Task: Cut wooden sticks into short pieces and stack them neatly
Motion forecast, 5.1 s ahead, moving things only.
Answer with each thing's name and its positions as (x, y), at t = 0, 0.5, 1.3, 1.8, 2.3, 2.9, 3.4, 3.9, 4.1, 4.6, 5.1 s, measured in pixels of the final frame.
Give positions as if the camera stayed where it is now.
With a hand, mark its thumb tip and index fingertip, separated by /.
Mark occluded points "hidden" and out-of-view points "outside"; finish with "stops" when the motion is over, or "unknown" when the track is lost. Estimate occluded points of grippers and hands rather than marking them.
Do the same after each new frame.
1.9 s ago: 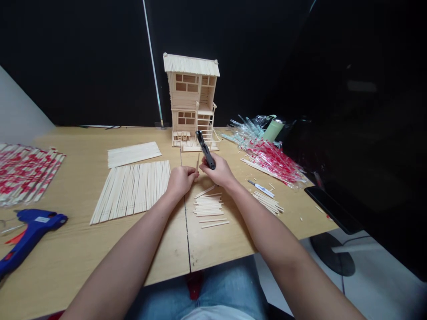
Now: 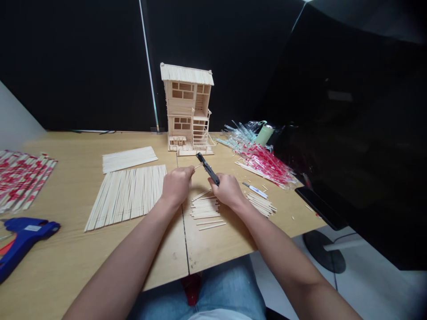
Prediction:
black cutting pliers: (208, 169) (217, 169) (221, 169) (229, 164) (278, 156) (247, 158) (243, 163) (251, 144) (235, 139) (224, 149) (222, 149)
short wooden stick: (196, 167) (202, 179) (196, 186) (196, 186) hidden hidden hidden hidden hidden hidden hidden
long wooden stick: hidden hidden hidden hidden hidden hidden hidden (242, 168) (220, 164) (206, 162) (206, 161)
short wooden stick: hidden hidden hidden hidden hidden (200, 184) (201, 183) (202, 181) (199, 173) (198, 177) (199, 177)
left hand: (192, 173)/(192, 174) (197, 183)/(196, 187) (151, 191)/(146, 195) (143, 195)/(142, 195) (209, 172)/(207, 167) (195, 185)/(194, 187) (199, 188)/(198, 192) (196, 182)/(199, 180) (197, 177)/(201, 175) (198, 175)/(199, 176) (199, 181)/(199, 181)
right hand: (210, 181)/(213, 185) (212, 179)/(218, 188) (216, 177)/(220, 187) (221, 171)/(223, 182) (265, 153)/(262, 162) (252, 169)/(254, 166) (253, 172)/(251, 167) (245, 155)/(246, 149) (222, 152)/(225, 150) (208, 157)/(211, 156) (208, 158)/(211, 157)

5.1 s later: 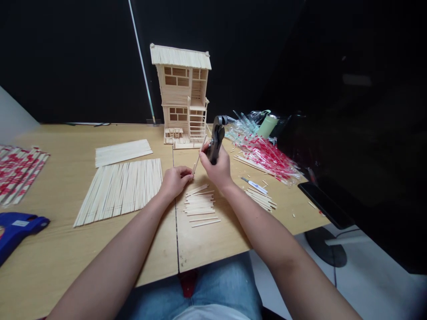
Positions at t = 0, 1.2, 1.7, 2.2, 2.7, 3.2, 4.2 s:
black cutting pliers: (216, 141) (206, 148) (206, 150) (209, 161) (199, 170) (198, 170) (205, 161)
left hand: (193, 176)/(194, 176) (194, 177)/(195, 177) (195, 177)/(197, 178) (194, 176)/(195, 181) (188, 176)/(188, 179) (180, 177)/(183, 179) (178, 158)/(178, 161)
right hand: (201, 152)/(204, 150) (195, 164)/(199, 162) (193, 165)/(198, 164) (202, 170)/(212, 175) (196, 181)/(210, 179) (203, 181)/(208, 180) (204, 173)/(211, 176)

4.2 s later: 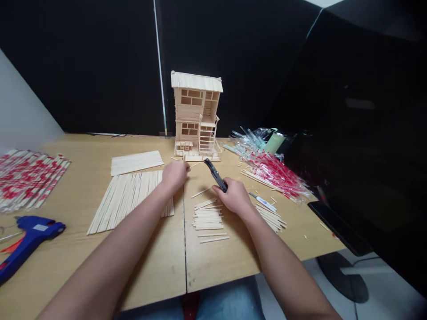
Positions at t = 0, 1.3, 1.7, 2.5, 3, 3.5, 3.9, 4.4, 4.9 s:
black cutting pliers: (216, 175) (203, 191) (216, 177) (224, 171) (227, 170) (223, 172) (217, 176) (222, 169) (219, 172)
long wooden stick: hidden (182, 183) (185, 181) (211, 172) (215, 173) (215, 177) (210, 178) (208, 175) (206, 181)
short wooden stick: hidden (179, 184) (187, 191) hidden hidden (212, 183) hidden hidden hidden
left hand: (189, 171)/(189, 173) (182, 163)/(179, 167) (183, 156)/(187, 162) (200, 165)/(200, 174) (188, 190)/(192, 186) (215, 184)/(214, 180) (213, 182)/(211, 183) (207, 186)/(207, 183) (207, 189)/(205, 189)
right hand: (214, 187)/(220, 190) (216, 201)/(211, 196) (221, 191)/(219, 187) (215, 187)/(217, 185) (217, 185)/(220, 183) (215, 186)/(217, 184) (211, 189)/(212, 186) (214, 184)/(216, 175) (214, 186)/(214, 178)

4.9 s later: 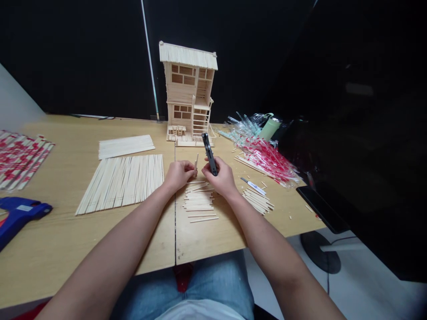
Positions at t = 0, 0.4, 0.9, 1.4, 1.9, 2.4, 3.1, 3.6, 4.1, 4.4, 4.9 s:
black cutting pliers: (209, 155) (207, 160) (202, 167) (204, 163) (221, 168) (229, 164) (208, 159) (211, 163) stops
long wooden stick: (197, 164) (194, 161) (195, 161) (195, 160) (205, 161) (195, 178) hidden hidden hidden hidden hidden
left hand: (197, 173)/(196, 173) (193, 170)/(193, 171) (186, 167)/(188, 169) (185, 166)/(189, 167) (197, 166)/(200, 166) (192, 179)/(190, 181) (196, 180)/(197, 179) (195, 201)/(195, 199) (195, 225)/(194, 225) stops
right hand: (204, 170)/(205, 161) (203, 172)/(208, 166) (201, 178)/(209, 179) (205, 175)/(211, 177) (211, 169)/(219, 180) (223, 159)/(223, 169) (203, 165)/(213, 159) (210, 195)/(211, 197) (208, 219)/(206, 220) (209, 212)/(206, 212) (205, 216)/(207, 219)

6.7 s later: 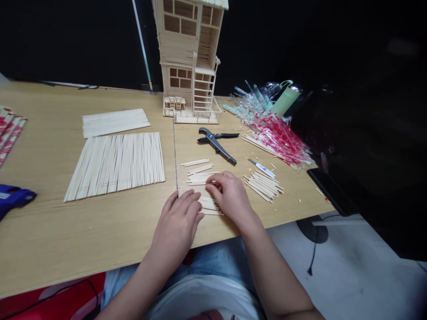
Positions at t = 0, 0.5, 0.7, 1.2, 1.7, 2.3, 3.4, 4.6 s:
right hand: (209, 185)/(207, 184) (206, 191)/(205, 193) (208, 181)/(206, 182) (205, 184)/(202, 185) (205, 175)/(203, 174) (205, 174)/(203, 174) (203, 170)/(201, 171) (193, 169)/(187, 157)

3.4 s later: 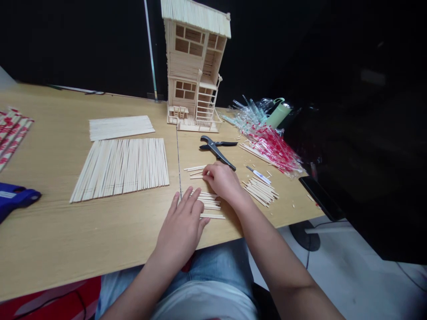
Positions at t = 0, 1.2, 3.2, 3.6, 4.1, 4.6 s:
long wooden stick: hidden hidden hidden hidden (246, 141) (252, 128)
short wooden stick: hidden hidden (202, 177) (208, 175) (204, 166) (200, 156)
left hand: (205, 217)/(203, 212) (205, 216)/(203, 213) (198, 200)/(202, 197) (196, 175)/(199, 177) (197, 174)/(199, 177) (196, 160)/(198, 162)
right hand: (205, 175)/(204, 176) (196, 173)/(191, 162) unknown

